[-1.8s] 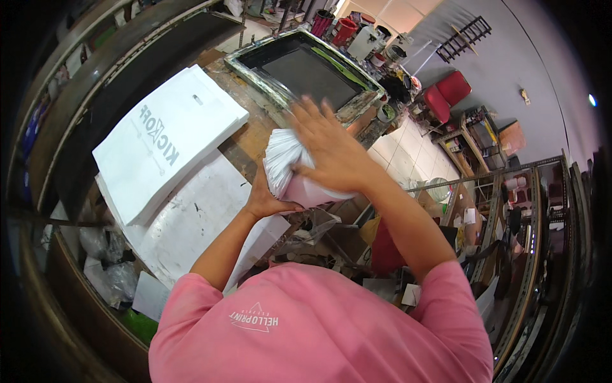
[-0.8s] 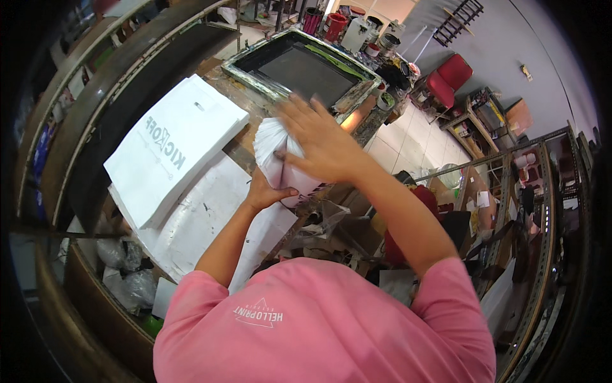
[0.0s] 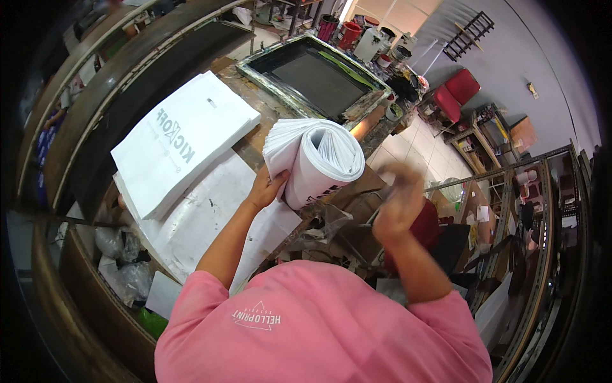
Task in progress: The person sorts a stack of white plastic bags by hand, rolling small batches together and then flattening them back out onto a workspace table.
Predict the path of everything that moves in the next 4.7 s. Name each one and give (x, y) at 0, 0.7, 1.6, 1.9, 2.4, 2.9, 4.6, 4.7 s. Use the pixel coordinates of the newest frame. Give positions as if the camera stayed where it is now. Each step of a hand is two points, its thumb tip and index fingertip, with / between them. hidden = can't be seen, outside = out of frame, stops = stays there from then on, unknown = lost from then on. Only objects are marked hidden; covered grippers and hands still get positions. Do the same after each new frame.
batch of white printed plastic bags: (311, 165) (299, 155) (265, 193) (265, 192) (263, 193) (266, 191) (222, 210) (226, 205)
left hand: (289, 174)/(287, 158) (288, 168)/(286, 167) (248, 218)/(243, 215) (262, 233)/(249, 219) (255, 237)/(244, 229) (249, 198)/(250, 205) (253, 248)/(224, 216) (253, 247)/(223, 213)
right hand: (373, 187)/(383, 152) (310, 174)/(314, 160) (287, 179)/(302, 157) (286, 182)/(301, 158) (283, 185)/(299, 162) (281, 187)/(289, 169) (237, 203)/(223, 175) (234, 201)/(220, 169)

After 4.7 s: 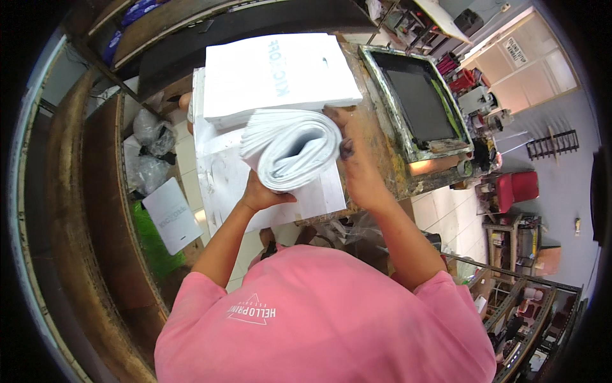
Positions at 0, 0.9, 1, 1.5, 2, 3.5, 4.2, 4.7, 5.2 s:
batch of white printed plastic bags: (290, 153) (319, 161) (320, 160) (324, 158) (323, 163) (319, 161) (334, 167) (295, 169) (296, 178)
left hand: (292, 204)/(283, 159) (302, 212)/(284, 155) (305, 212)/(285, 155) (305, 210)/(283, 154) (305, 212)/(284, 156) (287, 181)/(280, 157) (297, 188)/(289, 163) (259, 166)/(257, 160) (286, 175)/(279, 172)
right hand: (331, 146)/(326, 114) (295, 119)/(337, 73) (287, 131)/(329, 81) (275, 137)/(324, 60) (280, 153)/(298, 69) (298, 220)/(335, 202) (303, 190)/(314, 186) (327, 162)/(329, 158) (320, 173)/(326, 162)

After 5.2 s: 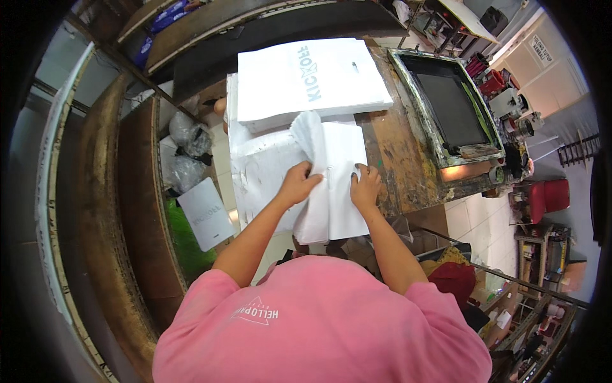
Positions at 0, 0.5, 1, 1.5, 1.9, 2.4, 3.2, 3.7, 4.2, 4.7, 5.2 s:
batch of white printed plastic bags: (330, 180) (369, 161) (339, 178) (342, 181) (346, 177) (339, 174) (337, 174) (334, 174) (330, 174) (334, 173) (336, 169)
left hand: (320, 177)/(314, 174) (382, 143)/(379, 137) (277, 181)/(273, 178) (276, 185)/(273, 174) (286, 188)/(277, 150) (273, 183)/(268, 186) (279, 212)/(278, 211) (286, 215)/(281, 217) (280, 218)/(284, 215) (286, 219)/(281, 217) (274, 200)/(273, 197)
right hand: (354, 176)/(360, 166) (420, 162)/(400, 162) (379, 169)/(405, 168) (402, 176)/(401, 171) (404, 169)/(404, 157) (403, 170)/(403, 162) (409, 189)/(420, 178) (298, 234)/(298, 221) (300, 237)/(300, 220) (299, 238)/(294, 220) (336, 212)/(330, 201)

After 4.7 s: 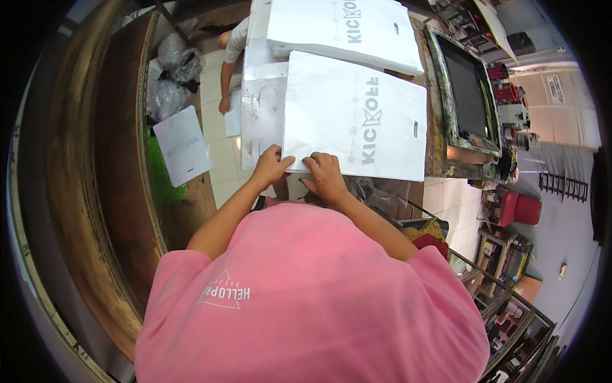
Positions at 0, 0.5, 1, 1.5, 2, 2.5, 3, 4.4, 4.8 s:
batch of white printed plastic bags: (356, 119) (359, 116) (362, 116) (365, 117) (358, 124) (360, 124) (358, 125) (356, 120) (333, 133)
left hand: (295, 157)/(286, 155) (290, 133)/(285, 130) (308, 161)/(319, 147) (303, 156)/(307, 152) (276, 175)/(285, 164) (277, 140)/(273, 131) (286, 170)/(287, 141) (326, 128)/(338, 107) (299, 146)/(308, 127)
right hand: (304, 181)/(304, 160) (347, 159)/(343, 147) (343, 159)/(338, 151) (369, 168)/(369, 162) (381, 180)/(376, 168) (417, 160)/(411, 152) (407, 169)/(418, 148) (377, 135)/(374, 113) (360, 144)/(350, 129)

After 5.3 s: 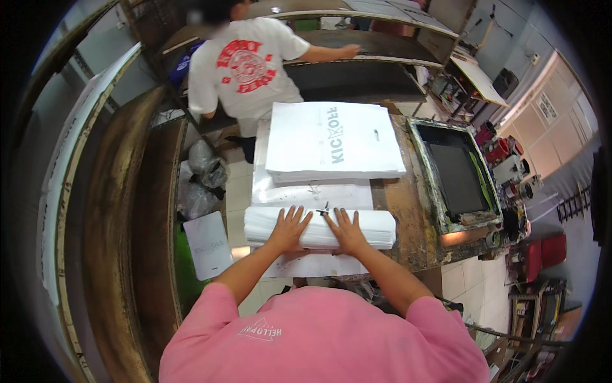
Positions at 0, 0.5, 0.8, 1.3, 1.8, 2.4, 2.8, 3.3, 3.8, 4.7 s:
batch of white printed plastic bags: (319, 228) (317, 225) (321, 221) (323, 223) (378, 182) (310, 208) (314, 205) (299, 221) (356, 220) (380, 229)
left hand: (305, 252)/(311, 212) (304, 240)/(311, 212) (303, 242)/(322, 204) (299, 244)/(316, 213) (332, 245)/(322, 197) (319, 266)/(323, 226) (337, 258)/(328, 233) (324, 273)/(320, 245) (328, 272)/(329, 239) (350, 271)/(321, 218)
right hand: (336, 254)/(327, 214) (339, 244)/(331, 212) (341, 246)/(331, 209) (354, 229)/(335, 229) (355, 219)/(349, 206) (319, 265)/(320, 236) (324, 257)/(323, 239) (347, 271)/(337, 216) (334, 283)/(355, 223) (338, 230)/(352, 118)

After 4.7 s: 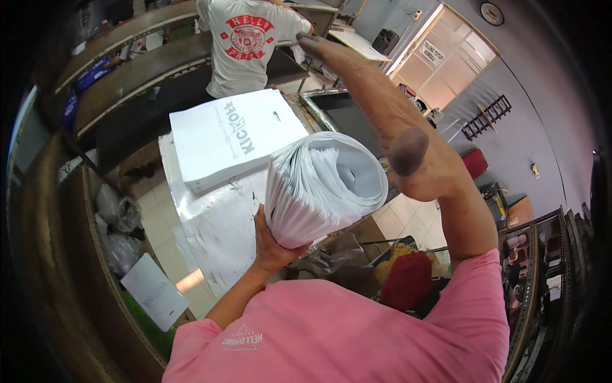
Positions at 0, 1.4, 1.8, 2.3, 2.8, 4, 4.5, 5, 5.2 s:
left hand: (310, 241)/(262, 204) (312, 245)/(258, 203) (314, 243)/(265, 202) (310, 249)/(261, 208) (303, 255)/(256, 222) (306, 247)/(263, 216) (308, 249)/(261, 213) stops
right hand: (329, 174)/(307, 79) (346, 165)/(341, 151) (341, 163)/(331, 137) (327, 187)/(292, 108) (333, 204)/(300, 125) (341, 193)/(298, 118) (342, 220)/(287, 117) (327, 191)/(290, 79) (318, 168)/(274, 78)

